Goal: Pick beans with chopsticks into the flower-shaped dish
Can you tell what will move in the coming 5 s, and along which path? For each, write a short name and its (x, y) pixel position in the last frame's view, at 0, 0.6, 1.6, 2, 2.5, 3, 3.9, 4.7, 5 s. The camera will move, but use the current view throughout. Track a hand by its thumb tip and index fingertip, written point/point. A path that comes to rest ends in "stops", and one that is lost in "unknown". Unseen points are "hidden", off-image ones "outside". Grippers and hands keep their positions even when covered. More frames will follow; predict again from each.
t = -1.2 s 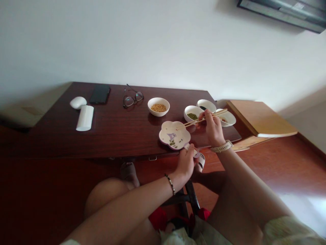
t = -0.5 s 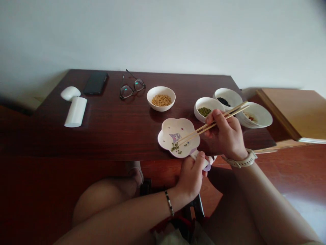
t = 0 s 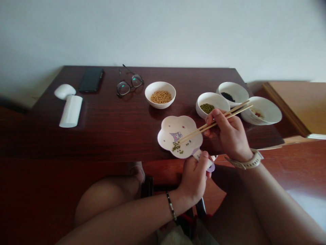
pair of wooden chopsticks: (216, 122) (222, 118) (221, 114) (218, 116) (226, 114) (227, 115) (232, 112) (236, 112) (237, 113)
flower-shaped dish with handle: (180, 137) (180, 137) (180, 136) (180, 136) (183, 134) (185, 134) stops
right hand: (215, 110)/(209, 124) (229, 102)/(222, 117) (222, 102)/(213, 115) (218, 103)/(211, 117) (229, 99)/(220, 114) (227, 101)/(219, 115) (237, 98)/(226, 113) (237, 99)/(224, 115) (237, 99)/(223, 115)

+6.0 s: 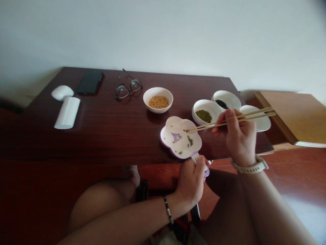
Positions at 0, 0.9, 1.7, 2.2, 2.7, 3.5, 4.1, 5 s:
pair of wooden chopsticks: (231, 121) (231, 121) (257, 116) (232, 120) (232, 120) (236, 122) (235, 121) (231, 120)
right hand: (230, 109)/(218, 123) (231, 109)/(219, 122) (259, 102)/(243, 116) (230, 109)/(220, 123) (230, 108)/(220, 123) (231, 109)/(220, 125) (230, 109)/(219, 124) (226, 109)/(217, 123)

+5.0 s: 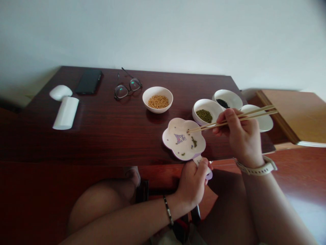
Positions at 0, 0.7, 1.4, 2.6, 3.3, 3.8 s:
pair of wooden chopsticks: (233, 120) (263, 114) (234, 121) stops
right hand: (227, 109)/(218, 123) (267, 100)/(250, 114) (231, 109)/(220, 122) (229, 109)/(219, 124) (231, 109)/(223, 124) (231, 109)/(222, 125)

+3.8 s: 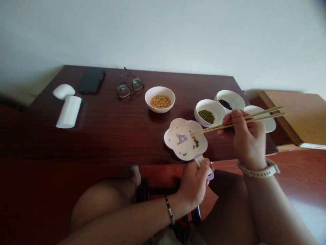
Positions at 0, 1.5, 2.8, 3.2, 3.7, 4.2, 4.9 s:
pair of wooden chopsticks: (237, 122) (268, 119) (245, 125) (243, 124) (241, 124) (259, 120) (228, 128)
right hand: (234, 110)/(225, 125) (284, 103)/(260, 119) (236, 113)/(226, 130) (233, 114)/(225, 130) (233, 113)/(225, 130) (276, 103)/(254, 120) (220, 119)/(213, 132)

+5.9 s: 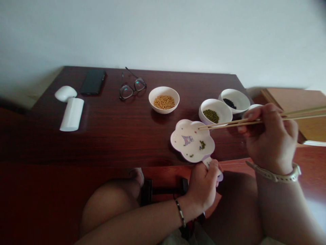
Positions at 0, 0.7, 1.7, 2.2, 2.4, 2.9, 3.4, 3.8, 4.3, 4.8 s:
pair of wooden chopsticks: (262, 120) (231, 129) (226, 131) (224, 132) (224, 132) (226, 131) (227, 130) (226, 130) (225, 129) (222, 129)
right hand: (264, 104)/(252, 120) (227, 117)/(217, 131) (223, 120)/(216, 134) (220, 121)/(214, 135) (221, 121)/(214, 135) (222, 120)/(215, 135) (223, 119)/(216, 133) (223, 118)/(216, 133) (221, 118)/(214, 132) (218, 119)/(212, 132)

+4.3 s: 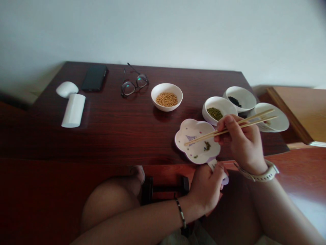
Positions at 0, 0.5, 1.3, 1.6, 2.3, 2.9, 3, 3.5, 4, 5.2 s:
pair of wooden chopsticks: (230, 128) (227, 128) (226, 129) (224, 130) (224, 131) (224, 131) (224, 131) (223, 131) stops
right hand: (227, 116)/(219, 131) (223, 117)/(216, 131) (221, 119)/(215, 132) (220, 120)/(213, 133) (219, 121)/(213, 134) (219, 121)/(213, 134) (219, 121)/(213, 134) (218, 121)/(212, 134) (214, 123)/(209, 134) (216, 121)/(211, 132)

